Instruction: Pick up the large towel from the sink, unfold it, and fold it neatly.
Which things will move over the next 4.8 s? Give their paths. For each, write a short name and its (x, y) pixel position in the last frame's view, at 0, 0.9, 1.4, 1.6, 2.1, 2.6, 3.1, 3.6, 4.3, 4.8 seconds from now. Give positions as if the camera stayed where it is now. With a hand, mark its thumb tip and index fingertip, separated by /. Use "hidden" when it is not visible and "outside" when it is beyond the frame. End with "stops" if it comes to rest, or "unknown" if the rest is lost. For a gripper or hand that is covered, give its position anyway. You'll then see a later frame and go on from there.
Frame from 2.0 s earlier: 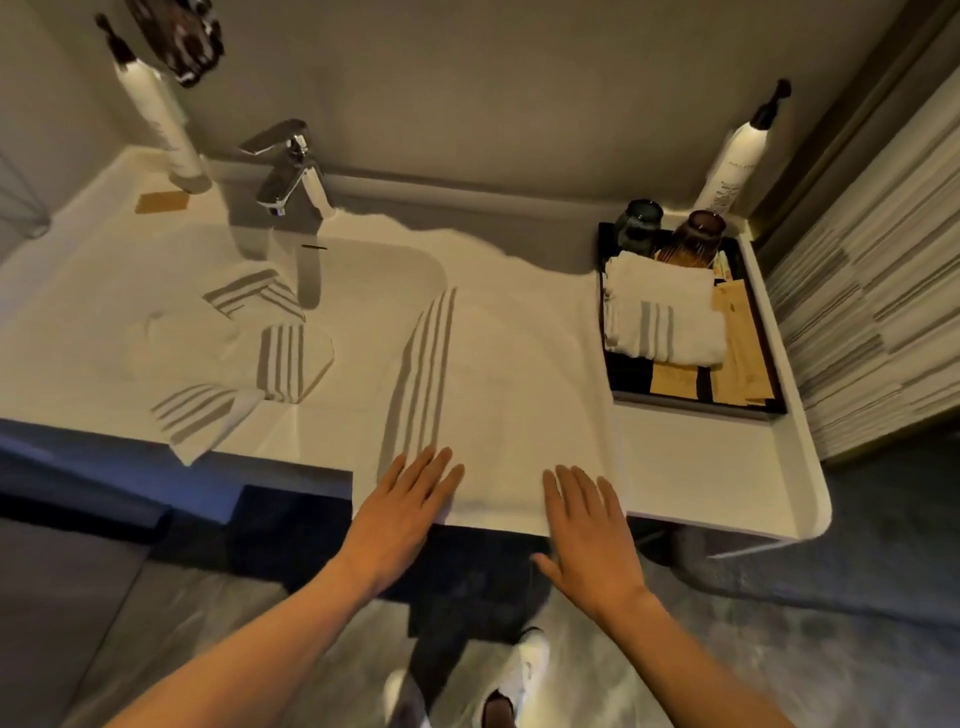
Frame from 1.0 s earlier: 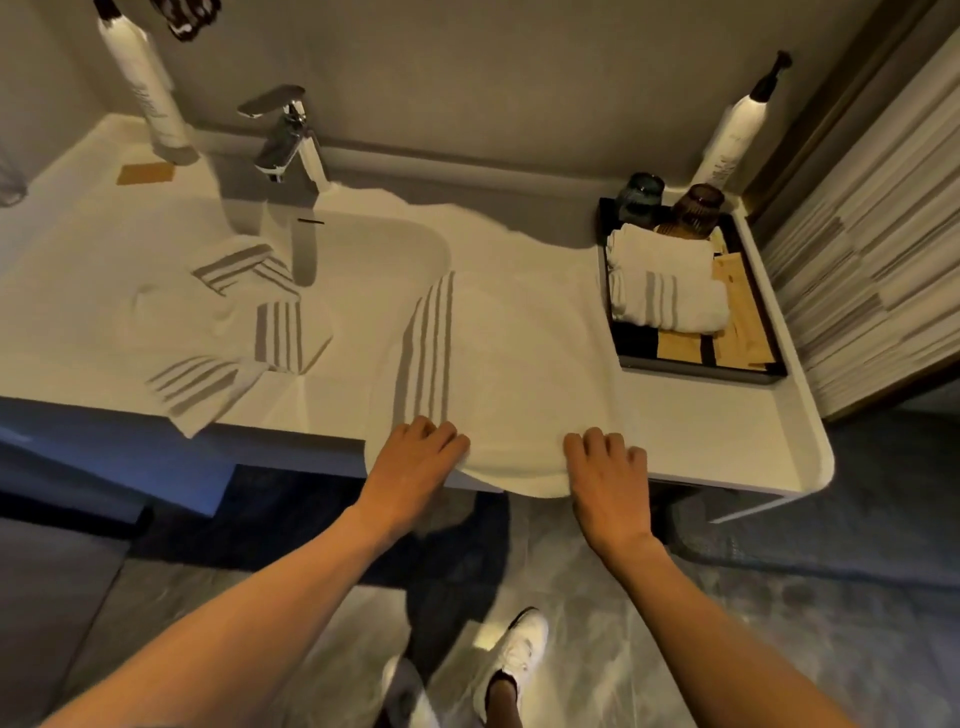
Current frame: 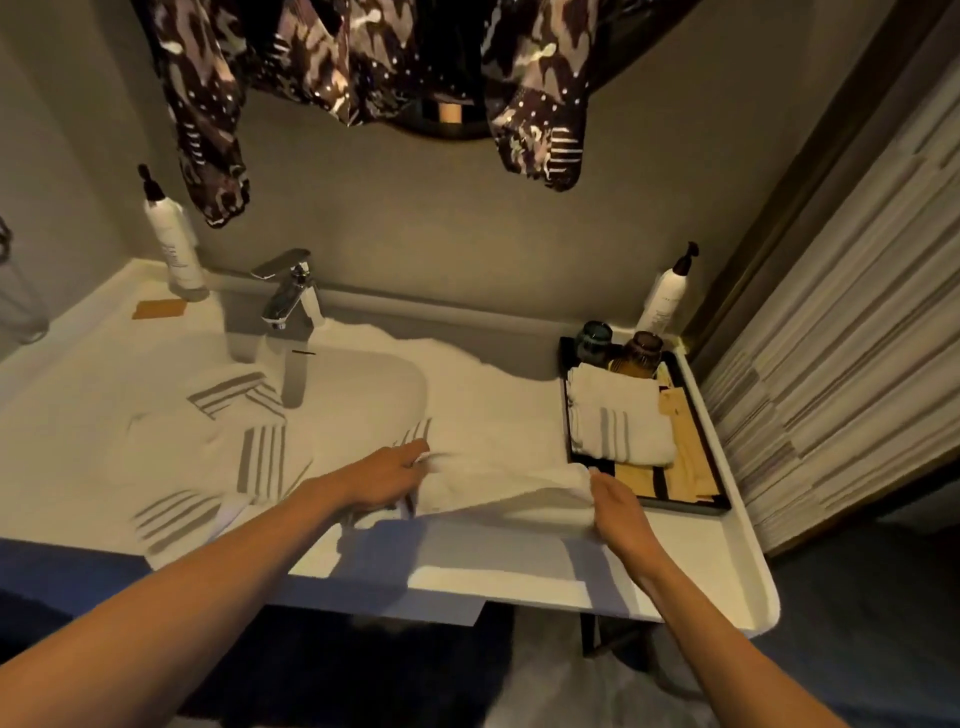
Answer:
white towel with grey stripes: (495, 488) (485, 467) (476, 467) (471, 471) (473, 485) (487, 510) (519, 525) (506, 524) (472, 520) (465, 524)
left hand: (438, 467)/(428, 470) (448, 462)/(447, 443) (383, 482)/(381, 450) (366, 494)/(351, 492) (400, 463)/(401, 458) (493, 546)/(502, 507) (513, 563)/(527, 523) (448, 468)/(474, 497) (435, 594)/(444, 560) (463, 594)/(485, 571)
right hand: (593, 471)/(571, 478) (517, 493)/(509, 464) (520, 493)/(512, 464) (520, 501)/(512, 469) (517, 514)/(513, 484) (570, 529)/(576, 512) (590, 527)/(589, 513) (493, 457)/(502, 468) (491, 550)/(488, 536) (507, 469)/(506, 468)

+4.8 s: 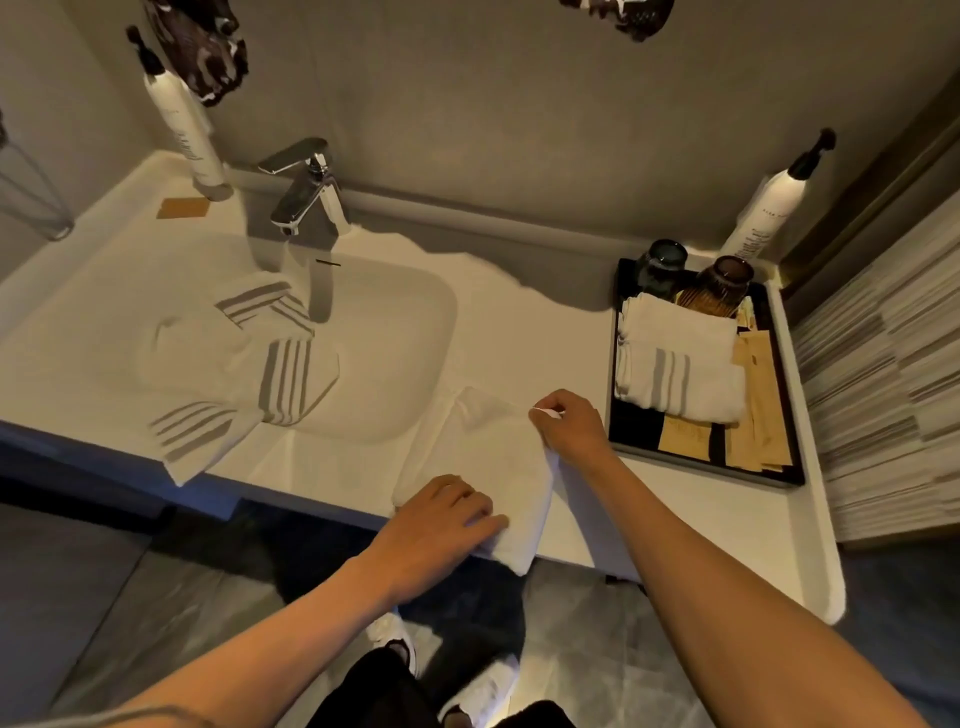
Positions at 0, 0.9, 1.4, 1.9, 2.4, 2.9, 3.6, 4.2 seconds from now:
white towel with grey stripes: (480, 468) (470, 458) (497, 448) (507, 421) (501, 397) (453, 372) (392, 210) (394, 215)
left hand: (468, 544)/(494, 524) (473, 525)/(472, 469) (441, 504)/(459, 461) (474, 395)/(464, 374) (473, 349)/(455, 360) (425, 334)/(414, 351) (377, 250)/(384, 205) (381, 252)/(389, 231)
right hand: (533, 413)/(532, 413) (502, 453)/(498, 425) (521, 523)/(545, 467) (545, 426)/(550, 420) (541, 383)/(590, 400) (488, 363)/(510, 372) (428, 198)/(469, 220) (414, 239)/(420, 210)

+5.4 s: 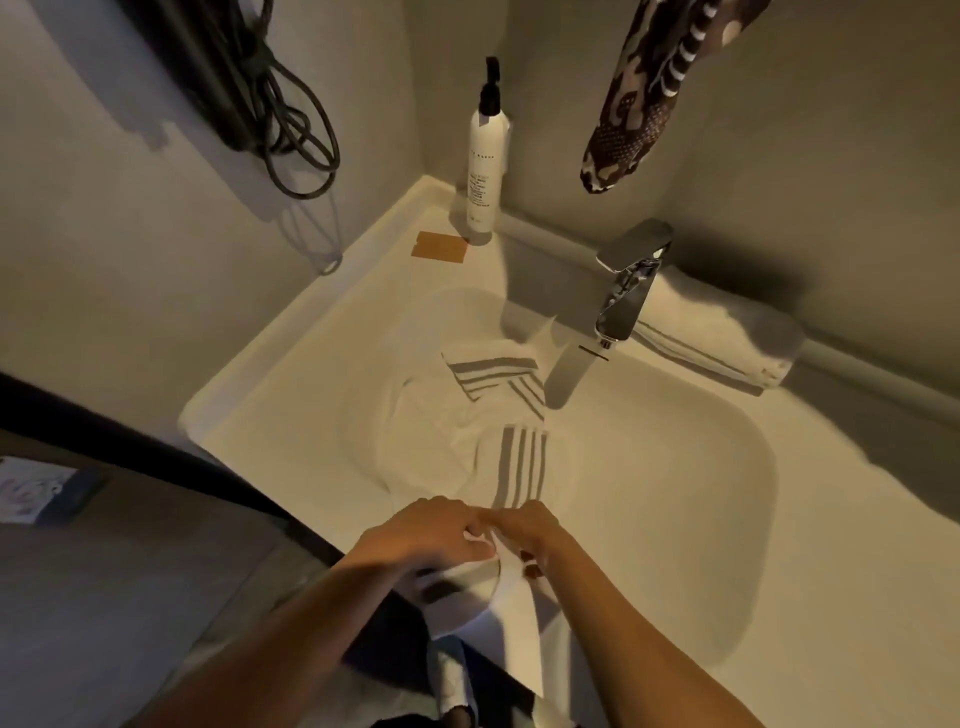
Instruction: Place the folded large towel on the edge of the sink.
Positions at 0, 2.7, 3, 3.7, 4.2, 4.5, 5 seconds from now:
white towel with grey stripes: (468, 473) outside outside outside (929, 709) outside outside
right hand: (475, 521)/(501, 534) outside outside outside outside outside outside

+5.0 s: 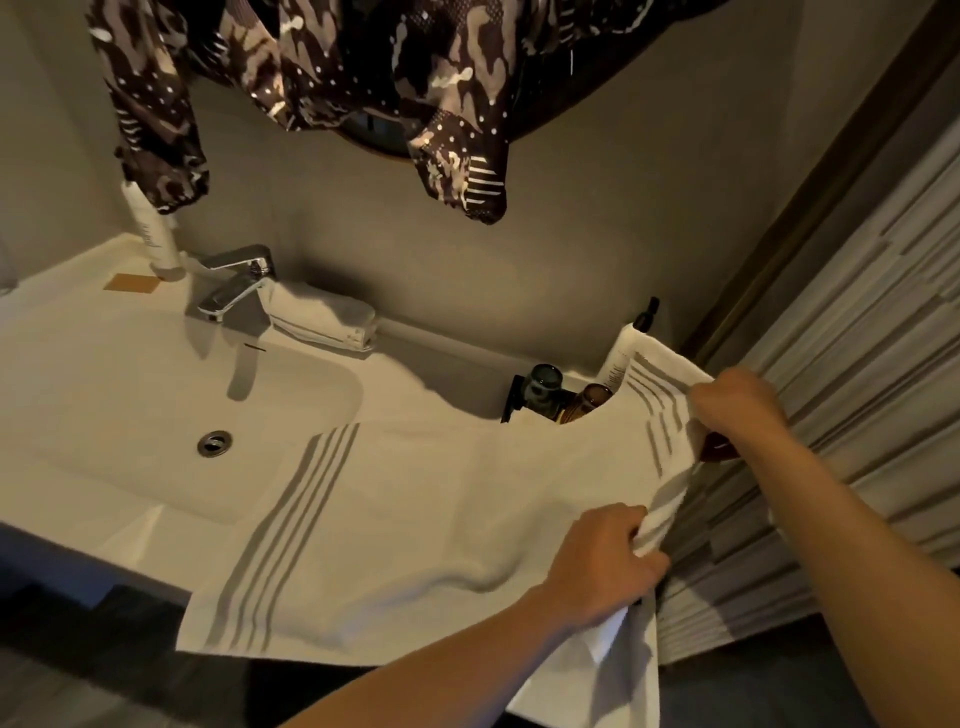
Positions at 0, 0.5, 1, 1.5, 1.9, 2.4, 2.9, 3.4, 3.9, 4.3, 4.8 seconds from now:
white towel with grey stripes: (458, 533) (407, 535) (316, 556) (324, 537) (322, 513) (337, 537) (333, 529) (336, 543) (319, 566) (344, 527) (345, 522)
left hand: (660, 555)/(651, 558) (553, 543)/(529, 541) (194, 586)/(184, 583) (284, 435)/(260, 464) (315, 409)/(317, 391) (327, 516)/(347, 496) (276, 679)/(289, 603) (208, 654)/(253, 632) (228, 647)/(270, 597) (262, 444)/(279, 429) (337, 535)/(364, 499)
right hand: (696, 402)/(701, 403) (557, 379)/(570, 393) (247, 427)/(258, 464) (356, 497)/(378, 465) (369, 507)/(390, 481) (373, 492)/(393, 468) (347, 612)/(373, 605) (393, 726)/(381, 644) (376, 696)/(376, 630) (443, 488)/(453, 484) (388, 525)/(395, 493)

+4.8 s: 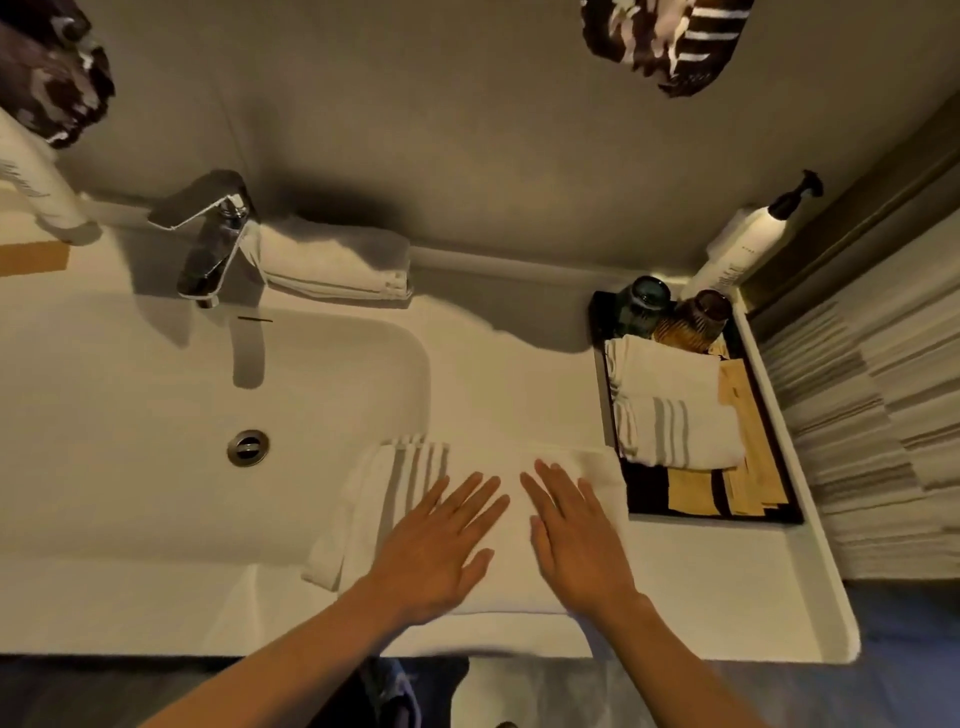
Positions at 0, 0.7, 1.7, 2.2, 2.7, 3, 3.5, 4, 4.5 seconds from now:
white towel with grey stripes: (487, 525) (493, 547) (518, 606) (510, 555) (515, 553) (508, 575) (523, 562) (514, 516) (507, 441)
left hand: (489, 546)/(500, 493) (448, 586)/(478, 527) (444, 508)/(464, 525) (450, 532)/(446, 510) (511, 675)/(500, 593) (457, 685)/(496, 642) (480, 559)/(454, 523) (478, 487)/(408, 477) (474, 396)/(415, 379)
right hand: (536, 516)/(528, 475) (585, 536)/(609, 532) (494, 548)/(491, 572) (507, 588)/(508, 530) (523, 632)/(523, 584) (561, 691)/(528, 630) (559, 568)/(561, 549) (534, 493)/(583, 492) (531, 420)/(563, 433)

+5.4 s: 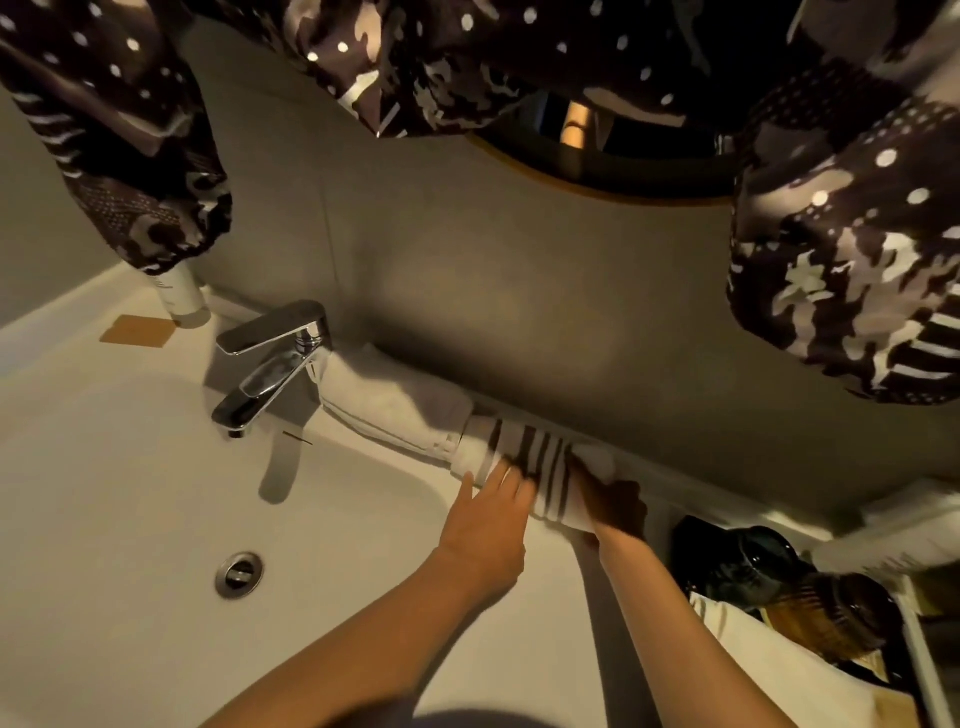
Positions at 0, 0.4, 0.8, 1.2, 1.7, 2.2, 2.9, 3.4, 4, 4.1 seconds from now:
white towel with grey stripes: (535, 471) (539, 470) (539, 465) (542, 469) (547, 475) (555, 510) (570, 522) (608, 491) (532, 454) (526, 454)
left hand: (517, 532)/(532, 476) (522, 516)/(525, 490) (540, 488)/(537, 457) unknown

